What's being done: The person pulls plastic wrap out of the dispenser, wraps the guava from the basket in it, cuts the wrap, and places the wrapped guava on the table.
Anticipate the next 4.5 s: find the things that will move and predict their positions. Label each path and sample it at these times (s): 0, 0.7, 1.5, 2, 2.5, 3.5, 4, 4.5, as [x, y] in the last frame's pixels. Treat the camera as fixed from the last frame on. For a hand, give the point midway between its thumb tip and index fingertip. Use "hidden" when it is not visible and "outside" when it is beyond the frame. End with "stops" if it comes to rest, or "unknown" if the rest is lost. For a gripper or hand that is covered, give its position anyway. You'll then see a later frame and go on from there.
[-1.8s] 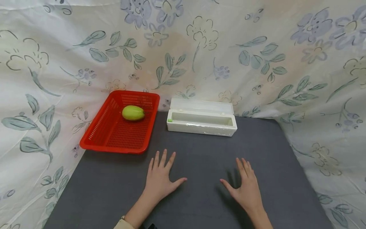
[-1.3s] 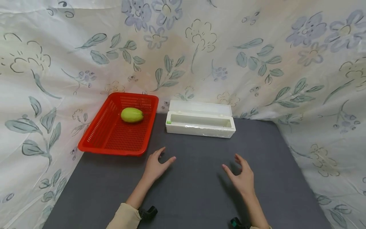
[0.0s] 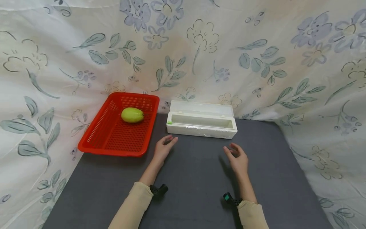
left hand: [176, 137] [178, 132] [179, 129] [176, 129] [178, 131] [178, 129] [177, 131] [178, 126]
right hand: [230, 145] [233, 140] [230, 134] [230, 135] [231, 136] [232, 135] [232, 134] [233, 132]

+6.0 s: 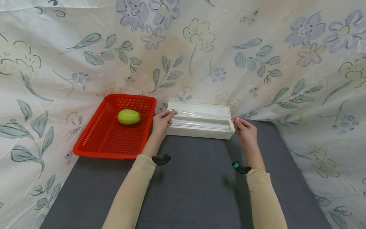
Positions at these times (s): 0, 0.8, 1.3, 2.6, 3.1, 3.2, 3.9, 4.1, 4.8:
clear plastic wrap sheet: [203, 118] [203, 112] [203, 110] [204, 106] [204, 103] [204, 103] [205, 100] [206, 101] [205, 111]
left hand: [176, 111] [175, 104] [176, 99] [175, 91] [175, 86] [175, 85] [178, 80] [177, 80] [176, 95]
right hand: [236, 118] [237, 105] [240, 102] [245, 93] [247, 89] [247, 88] [252, 85] [252, 86] [252, 99]

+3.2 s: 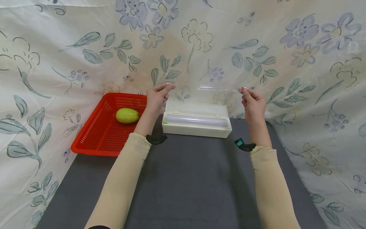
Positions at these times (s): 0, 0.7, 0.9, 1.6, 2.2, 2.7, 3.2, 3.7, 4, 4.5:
clear plastic wrap sheet: [202, 101] [203, 98] [203, 99] [203, 109] [204, 116] [204, 127] [203, 134] [202, 142] [200, 147] [199, 154]
left hand: [174, 83] [176, 78] [176, 79] [175, 93] [172, 108] [171, 124] [169, 134] [169, 147] [168, 159] [168, 171]
right hand: [244, 87] [248, 83] [249, 84] [249, 97] [250, 110] [251, 128] [248, 142] [247, 154] [243, 165] [235, 176]

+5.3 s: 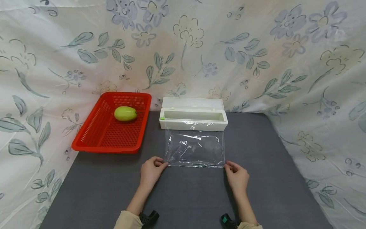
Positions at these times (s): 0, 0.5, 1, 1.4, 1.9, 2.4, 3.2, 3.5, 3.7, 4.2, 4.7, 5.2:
left hand: [166, 163] [171, 165] [170, 168] [164, 177] [163, 178] [156, 158] [141, 148] [135, 142] [130, 136] [127, 127] [127, 121] [128, 116]

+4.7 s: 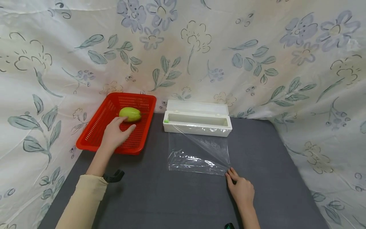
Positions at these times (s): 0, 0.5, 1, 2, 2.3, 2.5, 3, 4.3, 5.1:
left hand: [132, 121] [133, 117] [131, 109] [128, 108] [126, 109] [127, 110] [126, 112] [131, 115] [132, 112]

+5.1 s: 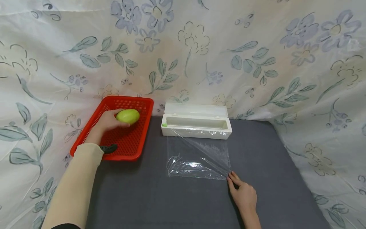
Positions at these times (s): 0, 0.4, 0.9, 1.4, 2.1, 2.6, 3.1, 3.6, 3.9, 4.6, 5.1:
green guava: [128, 116] [126, 114] [130, 114] [138, 119] [148, 124] [156, 128] [164, 132] [173, 137] [181, 141] [197, 149] [198, 151]
left hand: [128, 117] [126, 114] [130, 114] [138, 120] [147, 125] [155, 129] [164, 133] [173, 137] [181, 141] [198, 150] [198, 151]

